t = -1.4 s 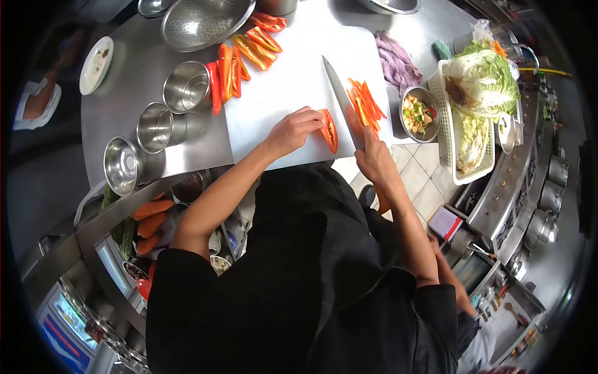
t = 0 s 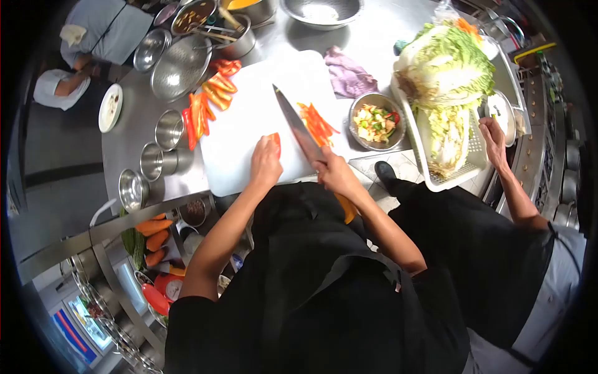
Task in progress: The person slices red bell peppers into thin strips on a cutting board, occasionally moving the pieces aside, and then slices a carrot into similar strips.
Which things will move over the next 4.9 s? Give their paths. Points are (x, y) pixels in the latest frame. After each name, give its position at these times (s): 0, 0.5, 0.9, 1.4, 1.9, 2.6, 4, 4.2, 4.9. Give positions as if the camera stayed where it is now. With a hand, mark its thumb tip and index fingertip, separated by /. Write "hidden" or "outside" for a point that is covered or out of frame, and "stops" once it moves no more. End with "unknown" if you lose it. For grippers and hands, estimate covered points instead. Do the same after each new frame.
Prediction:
chef's knife with yellow handle: (309, 146) (342, 151) (329, 149) (459, 191) stops
left hand: (273, 149)/(277, 142) (334, 123)/(328, 122) (368, 108)/(368, 106) (264, 182)/(269, 189) (268, 258)/(281, 254) (261, 269)/(262, 258) (254, 226)/(256, 225) (245, 217)/(248, 217) (236, 214)/(238, 216)
right hand: (317, 162)/(320, 155) (329, 164)/(326, 146) (325, 161)/(323, 154) (391, 187)/(403, 173) (310, 262)/(319, 258) (331, 291)/(336, 287) (316, 265)/(320, 258) (311, 247)/(316, 239) (288, 234)/(292, 225)

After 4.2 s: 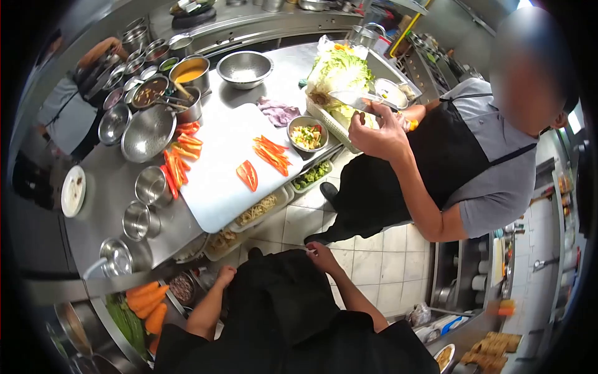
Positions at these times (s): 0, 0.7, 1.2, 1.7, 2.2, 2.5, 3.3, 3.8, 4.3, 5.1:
chef's knife with yellow handle: (367, 105) (367, 105) (367, 105) (367, 105) (367, 105) (367, 105) (367, 105) (301, 157) (281, 144) (275, 169)
left hand: (233, 271)/(236, 271) (224, 273)/(226, 275) (228, 269)/(230, 271) (230, 269)/(231, 271) (229, 272)/(230, 274) (228, 271)/(229, 273) (229, 264)/(230, 265) (247, 257)/(246, 253) (232, 191)/(237, 179) (223, 182)/(231, 170)
right hand: (307, 254)/(307, 246) (283, 251)/(282, 243) (294, 257)/(293, 249) (294, 257)/(294, 249) (294, 255)/(293, 248) (294, 253)/(294, 247) (428, 204)/(440, 107) (316, 159)/(313, 147) (295, 144)/(293, 140) (275, 175)/(274, 169)

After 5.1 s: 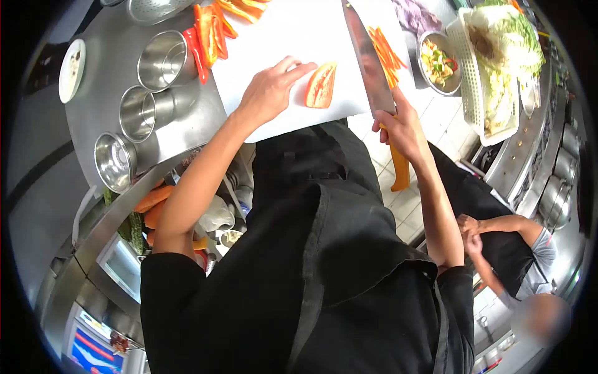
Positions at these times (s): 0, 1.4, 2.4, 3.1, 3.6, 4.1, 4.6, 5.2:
chef's knife with yellow handle: (378, 92) (372, 81) (370, 86) (367, 83) (366, 98) (356, 90) (352, 67) (353, 75)
wide red bell pepper piece: (320, 85) (354, 79) (352, 78) (351, 79) (348, 75) (346, 75) stops
left hand: (289, 79)/(311, 67) (333, 79)/(349, 77) (332, 78)/(345, 77) (334, 76)/(344, 76) (330, 74)/(339, 74) (332, 72)/(339, 71) (329, 77)/(338, 76) (329, 77)/(335, 77)
right hand: (379, 111)/(380, 97) (378, 101)/(383, 91) (372, 114)/(380, 100) (374, 113)/(382, 99) (373, 132)/(380, 115) (361, 120)/(370, 104) (359, 98)/(366, 85) (362, 102)/(368, 90)

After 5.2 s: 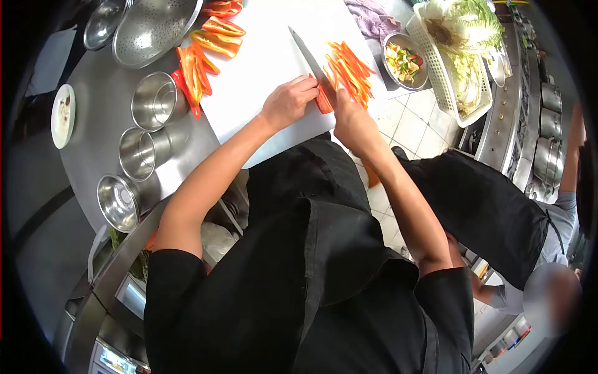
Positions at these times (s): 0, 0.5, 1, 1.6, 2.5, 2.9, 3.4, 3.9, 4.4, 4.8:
chef's knife with yellow handle: (328, 91) (332, 109) (323, 96) (355, 94) (391, 71) (364, 78) (365, 103) (347, 103) (340, 111) (328, 129)
long orange-red pepper piece: hidden hidden hidden (216, 44) (216, 44) (216, 44) (216, 44) (224, 19) (283, 97) (288, 103)
left hand: (307, 97)/(312, 95) (307, 94)/(314, 92) (307, 97)/(315, 92) (321, 97)/(327, 96) (364, 116)/(365, 111) (368, 89)/(379, 77) (359, 72)/(369, 56) (215, 15)/(218, 13) (275, 109)/(283, 104) (283, 115)/(292, 111)
right hand: (340, 114)/(344, 101) (340, 135)/(346, 117) (329, 118)/(334, 100) (356, 102)/(359, 77) (398, 86)/(399, 77) (380, 109)/(386, 92) (379, 127)/(381, 112) (356, 133)/(358, 127) (348, 133)/(352, 122) (341, 149)/(344, 139)

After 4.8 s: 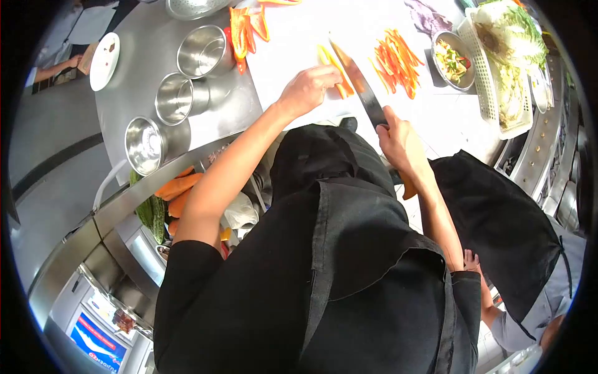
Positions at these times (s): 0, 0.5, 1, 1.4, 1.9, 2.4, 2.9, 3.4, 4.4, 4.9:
chef's knife with yellow handle: (371, 105) (376, 101) (362, 86) (364, 103) (362, 94) (362, 98) (350, 99) (363, 83) (347, 95) (347, 110)
long orange-red pepper piece: (335, 72) (347, 74) (347, 76) (343, 79) (339, 78) (337, 79) (331, 79) stops
left hand: (329, 82)/(338, 80) (337, 86)/(346, 85) (335, 83)/(345, 84) (329, 87)/(339, 87) (325, 87)/(335, 86) (325, 88)/(336, 88) (322, 88)/(331, 88) (325, 85)/(335, 86) (317, 88)/(329, 84) (316, 88)/(328, 85)
right hand: (381, 127)/(386, 118) (383, 130)/(383, 116) (375, 107)/(373, 96) (377, 129)/(377, 112) (376, 122)/(378, 112) (371, 127)/(378, 114) (359, 127)/(365, 115) (367, 111)/(375, 100) (354, 125)/(362, 115) (358, 142)/(361, 132)

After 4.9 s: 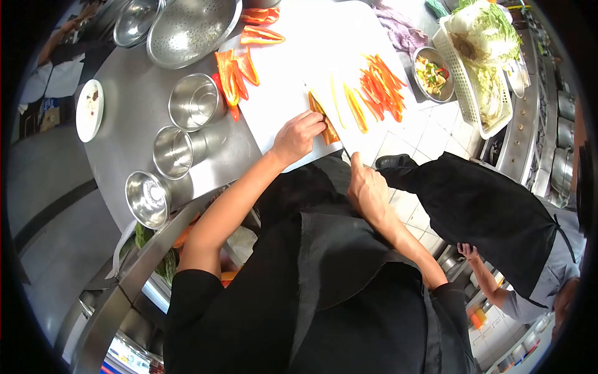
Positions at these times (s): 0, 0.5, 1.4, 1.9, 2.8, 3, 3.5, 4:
chef's knife with yellow handle: (343, 146) (344, 147) (341, 139) (337, 132) (325, 118) (340, 118) (340, 129) (341, 128)
left hand: (311, 130)/(322, 126) (314, 130)/(322, 126) (309, 115)/(315, 111) (309, 116)/(315, 112) stops
right hand: (357, 174)/(358, 165) (361, 176)/(361, 164) (354, 163)/(358, 154) (347, 154)/(352, 144) (338, 143)/(341, 130) (350, 142)/(354, 128) (354, 159)/(358, 146) (356, 157)/(361, 144)

